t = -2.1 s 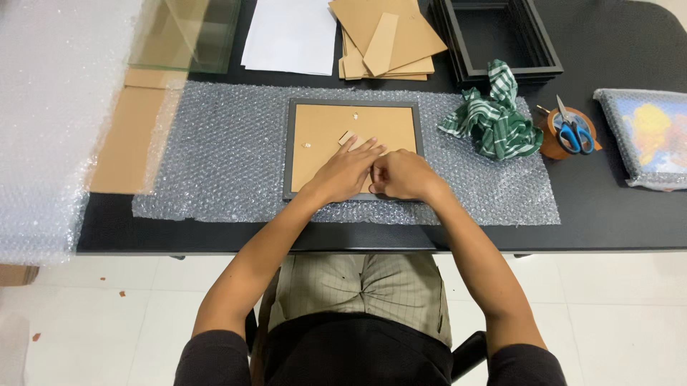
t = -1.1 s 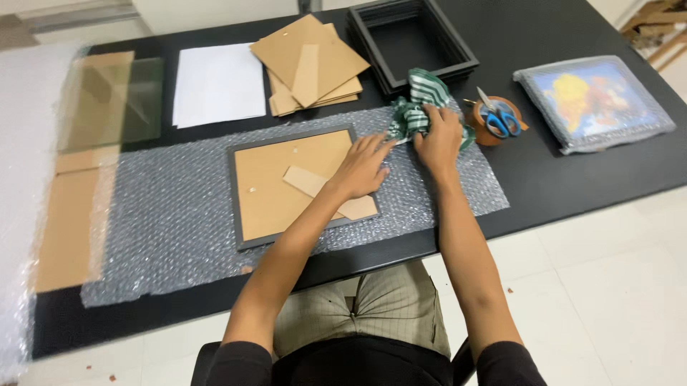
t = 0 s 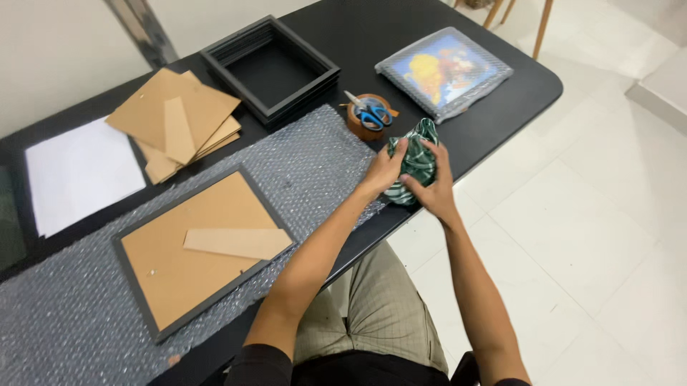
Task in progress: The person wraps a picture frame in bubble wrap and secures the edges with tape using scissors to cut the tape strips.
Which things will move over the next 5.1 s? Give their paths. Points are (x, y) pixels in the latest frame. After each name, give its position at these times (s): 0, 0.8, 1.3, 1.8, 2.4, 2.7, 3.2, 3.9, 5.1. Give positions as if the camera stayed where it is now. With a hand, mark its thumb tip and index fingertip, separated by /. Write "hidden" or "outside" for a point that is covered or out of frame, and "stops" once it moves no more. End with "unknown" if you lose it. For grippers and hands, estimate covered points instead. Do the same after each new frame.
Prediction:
bubble wrap sheet: (113, 289) (113, 289) (120, 301) (190, 255) (179, 244) (193, 256) (196, 258) (218, 230) (217, 236)
green checked cloth: (413, 163) (435, 137) stops
left hand: (408, 139)/(400, 149) (339, 175)/(342, 166) (248, 155)/(254, 150) (144, 243)/(121, 224) (127, 270)/(88, 266) (10, 357)/outside (7, 370)/outside (154, 231)/(144, 227) (223, 234)/(207, 217)
right hand: (400, 173)/(428, 135) (370, 172)/(383, 163) (280, 190)/(276, 169) (165, 292)/(148, 271) (143, 306)/(133, 299) (98, 328)/(91, 323) outside/(25, 334) (201, 201)/(203, 191) (250, 194)/(240, 181)

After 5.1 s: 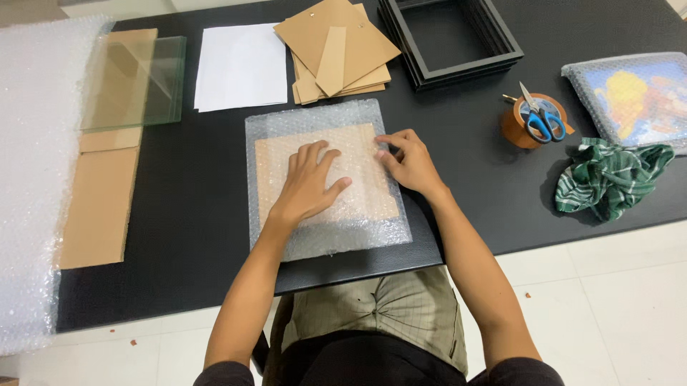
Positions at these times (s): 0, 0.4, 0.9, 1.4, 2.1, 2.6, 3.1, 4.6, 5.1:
bubble wrap sheet: (325, 178) (326, 178) (320, 181) (242, 190) (276, 185) (285, 185) (274, 190) (340, 178) (341, 177)
left hand: (347, 183)/(338, 160) (353, 197)/(334, 158) (317, 173)/(314, 161) (71, 253)/(27, 256) (246, 198)/(252, 188) (259, 203)/(261, 185) (227, 194)/(221, 177) (355, 201)/(349, 172) (390, 188)/(390, 168)
right hand: (382, 156)/(379, 139) (375, 169)/(370, 151) (358, 153)/(359, 150) (277, 203)/(270, 181) (271, 209)/(274, 168) (293, 206)/(294, 164) (260, 203)/(270, 164) (409, 132)/(410, 123) (404, 169)/(399, 139)

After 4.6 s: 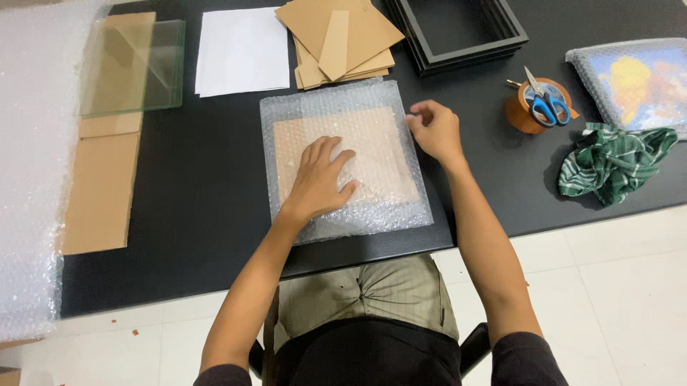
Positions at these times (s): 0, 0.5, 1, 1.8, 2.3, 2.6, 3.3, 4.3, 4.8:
small piece of brown tape: (574, 114) (574, 114) (574, 114) (574, 114) (570, 117) (567, 118) (575, 119) (405, 152) (402, 154)
left hand: (358, 187)/(352, 157) (393, 174)/(393, 153) (391, 169)/(394, 153) (406, 150)/(406, 138) (527, 176)/(535, 158) (524, 168)/(532, 150) (521, 170)/(535, 137) (367, 161)/(366, 143) (384, 166)/(378, 140)
right hand: (411, 118)/(413, 109) (406, 155)/(402, 125) (403, 154)/(405, 121) (497, 119)/(499, 118) (580, 125)/(577, 126) (567, 123)/(561, 123) (578, 128)/(570, 125) (411, 153)/(409, 154) (412, 154)/(407, 154)

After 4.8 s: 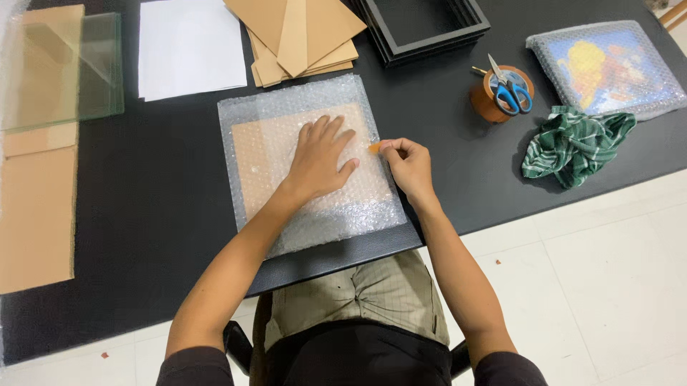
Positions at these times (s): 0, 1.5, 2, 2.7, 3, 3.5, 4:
brown tape roll: (499, 95) (499, 95) (499, 95) (499, 95) (501, 94) (480, 97) (428, 126)
blue-handled scissors: (507, 88) (507, 88) (507, 88) (513, 95) (524, 92) (513, 100) (473, 101)
left hand: (357, 162)/(349, 134) (368, 152)/(357, 135) (366, 145)/(366, 135) (473, 147)/(484, 116) (475, 129)/(492, 93) (474, 128)/(471, 102) (422, 148)/(416, 115)
right hand: (385, 147)/(380, 147) (389, 149)/(399, 138) (391, 145)/(405, 134) (512, 121)/(531, 99) (516, 112)/(517, 113) (494, 118)/(501, 121) (458, 121)/(457, 118)

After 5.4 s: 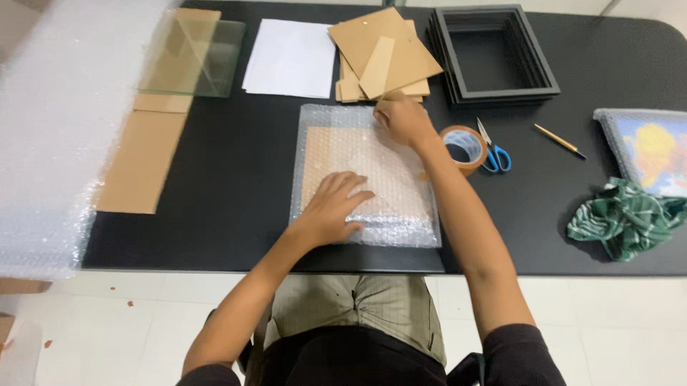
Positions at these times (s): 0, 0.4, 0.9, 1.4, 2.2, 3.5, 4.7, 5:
black picture frame with cardboard back: (365, 175) (350, 180) (330, 188) (329, 187) (347, 176) stops
bubble wrap sheet: (365, 175) (350, 180) (330, 188) (329, 187) (347, 176) stops
brown tape roll: (460, 149) (460, 149) (460, 149) (460, 149) (460, 149) (471, 152) (366, 115) (362, 112)
small piece of brown tape: (423, 176) (412, 189) (327, 238) (327, 239) (342, 228) stops
left hand: (365, 229)/(372, 195) (335, 218)/(343, 185) (266, 180)/(267, 130) (301, 179)/(271, 151) (307, 167)/(290, 147) (413, 171)/(421, 143) (351, 141)/(360, 118) (358, 143)/(345, 123)
right hand: (377, 114)/(377, 111) (379, 121)/(381, 124) (392, 186)/(396, 187) (370, 180)/(380, 151) (395, 168)/(406, 149) (465, 179)/(467, 162) (371, 133)/(390, 99) (367, 156)/(394, 100)

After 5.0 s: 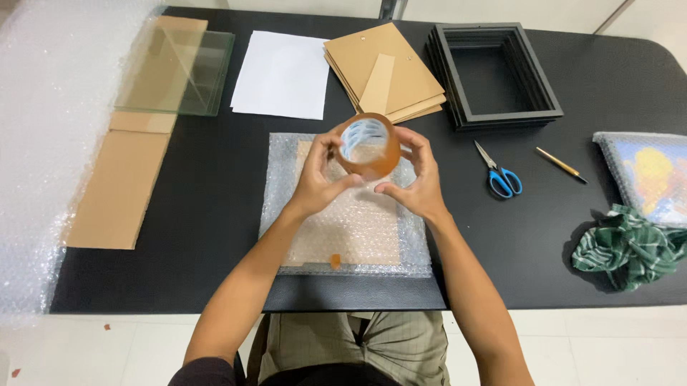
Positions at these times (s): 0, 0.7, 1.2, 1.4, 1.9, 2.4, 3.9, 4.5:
brown tape roll: (367, 146) (370, 150) (355, 179) (357, 158) (350, 165) (351, 165) (363, 146) (360, 148)
left hand: (361, 176)/(347, 153) (366, 186)/(358, 144) (327, 191)/(353, 166) (331, 163)/(340, 133) (342, 165)/(340, 131) (349, 163)/(340, 133) (372, 180)/(351, 187) (372, 184)/(352, 190)
right hand: (370, 191)/(399, 130) (383, 180)/(409, 117) (363, 202)/(375, 149) (354, 192)/(373, 158) (370, 188)/(376, 182) (372, 187)/(375, 175) (384, 173)/(387, 172) (384, 175)/(387, 171)

